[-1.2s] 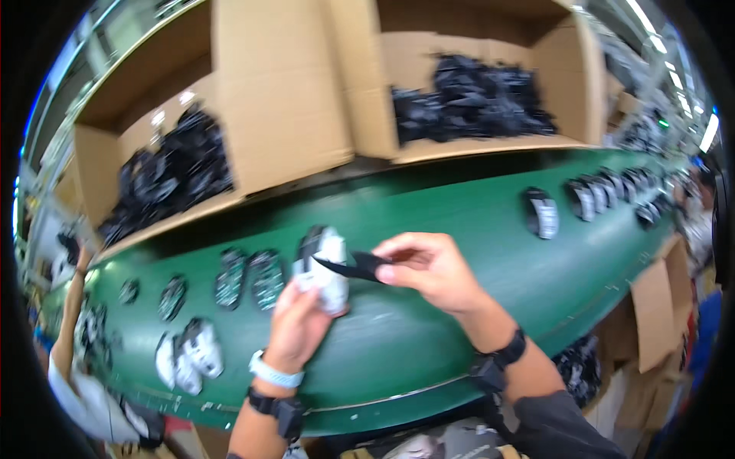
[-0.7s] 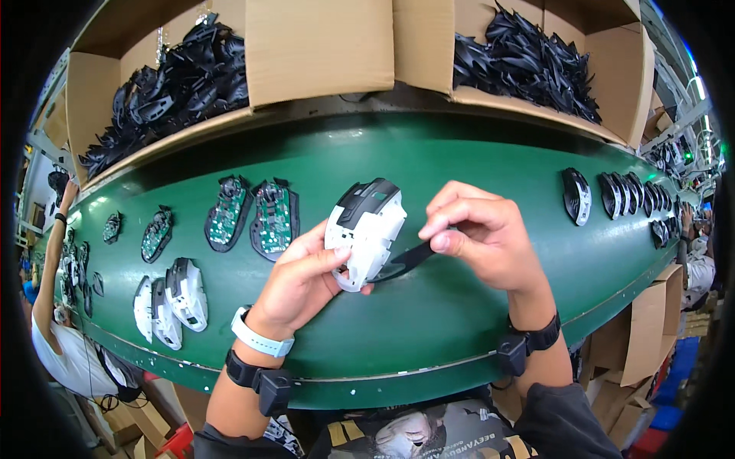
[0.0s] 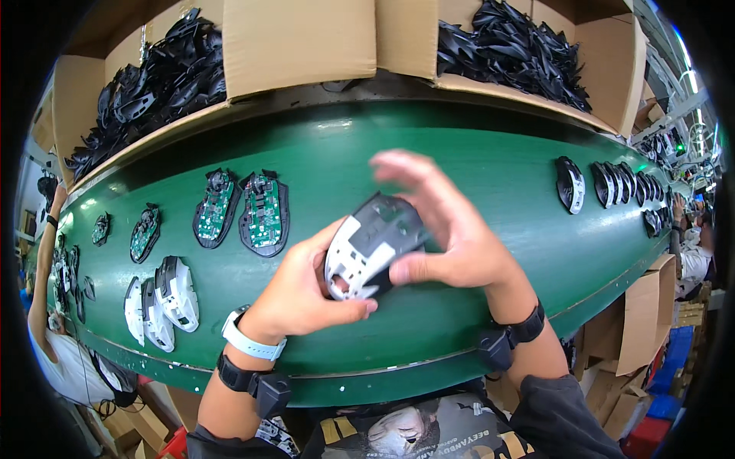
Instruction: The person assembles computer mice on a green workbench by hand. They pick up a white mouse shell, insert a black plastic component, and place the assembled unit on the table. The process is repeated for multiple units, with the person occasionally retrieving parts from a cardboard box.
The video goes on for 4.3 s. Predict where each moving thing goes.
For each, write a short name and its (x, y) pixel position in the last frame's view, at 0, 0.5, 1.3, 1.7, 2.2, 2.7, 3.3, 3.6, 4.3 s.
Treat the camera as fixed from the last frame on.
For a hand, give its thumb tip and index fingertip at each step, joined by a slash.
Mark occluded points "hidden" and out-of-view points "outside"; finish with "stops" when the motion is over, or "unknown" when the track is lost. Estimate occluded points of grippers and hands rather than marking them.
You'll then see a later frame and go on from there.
white and black mouse shell: (372, 246) (361, 233) (364, 236) (395, 205) (388, 188) (336, 193) (371, 183) (458, 200) (533, 175)
mouse base with green circuit board: (264, 213) (264, 213) (264, 213) (299, 201) (332, 194) (314, 204) hidden hidden hidden
mouse base with green circuit board: (216, 208) (216, 208) (216, 208) (216, 208) (216, 208) (216, 208) (216, 208) (216, 208) (224, 194)
left hand: (372, 312)/(373, 226) (297, 282)/(308, 221) (349, 284)/(352, 268) (325, 239)/(296, 206) (319, 236)/(299, 183) (302, 238)/(279, 185) (280, 221)/(276, 197) (290, 236)/(286, 217) (246, 205)/(209, 189)
right hand: (384, 269)/(381, 177) (359, 303)/(374, 175) (352, 265)/(364, 176) (391, 224)/(382, 187) (385, 206)/(365, 173) (346, 215)/(315, 194) (367, 199)/(360, 171) (453, 211)/(454, 174) (531, 177)/(533, 156)

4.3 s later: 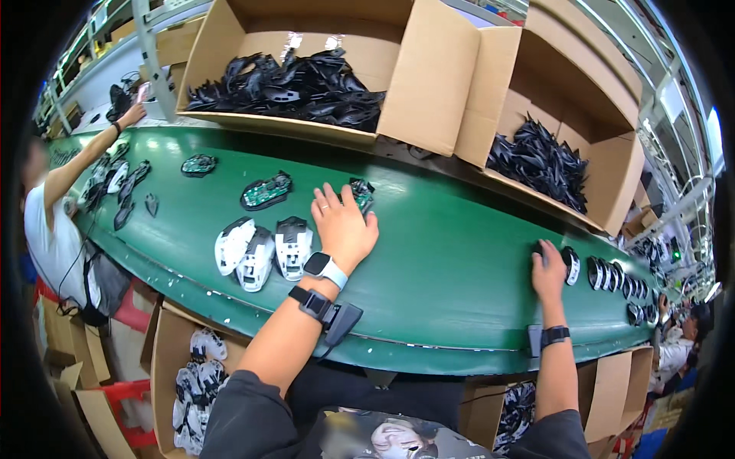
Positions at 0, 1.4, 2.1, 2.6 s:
white and black mouse shell: (540, 255) (564, 275) stops
mouse base with green circuit board: (359, 196) (385, 222) stops
white and black mouse shell: (293, 247) (434, 237) (432, 231) (431, 229)
black curved plastic side piece: hidden (529, 155) (452, 234) (442, 241)
left hand: (362, 211)/(343, 189) (427, 249)/(430, 218) (439, 258)/(436, 219) (441, 276)/(437, 221)
right hand: (538, 255)/(543, 242) (543, 158)/(544, 152) (459, 243)/(472, 232) (448, 254)/(465, 232)

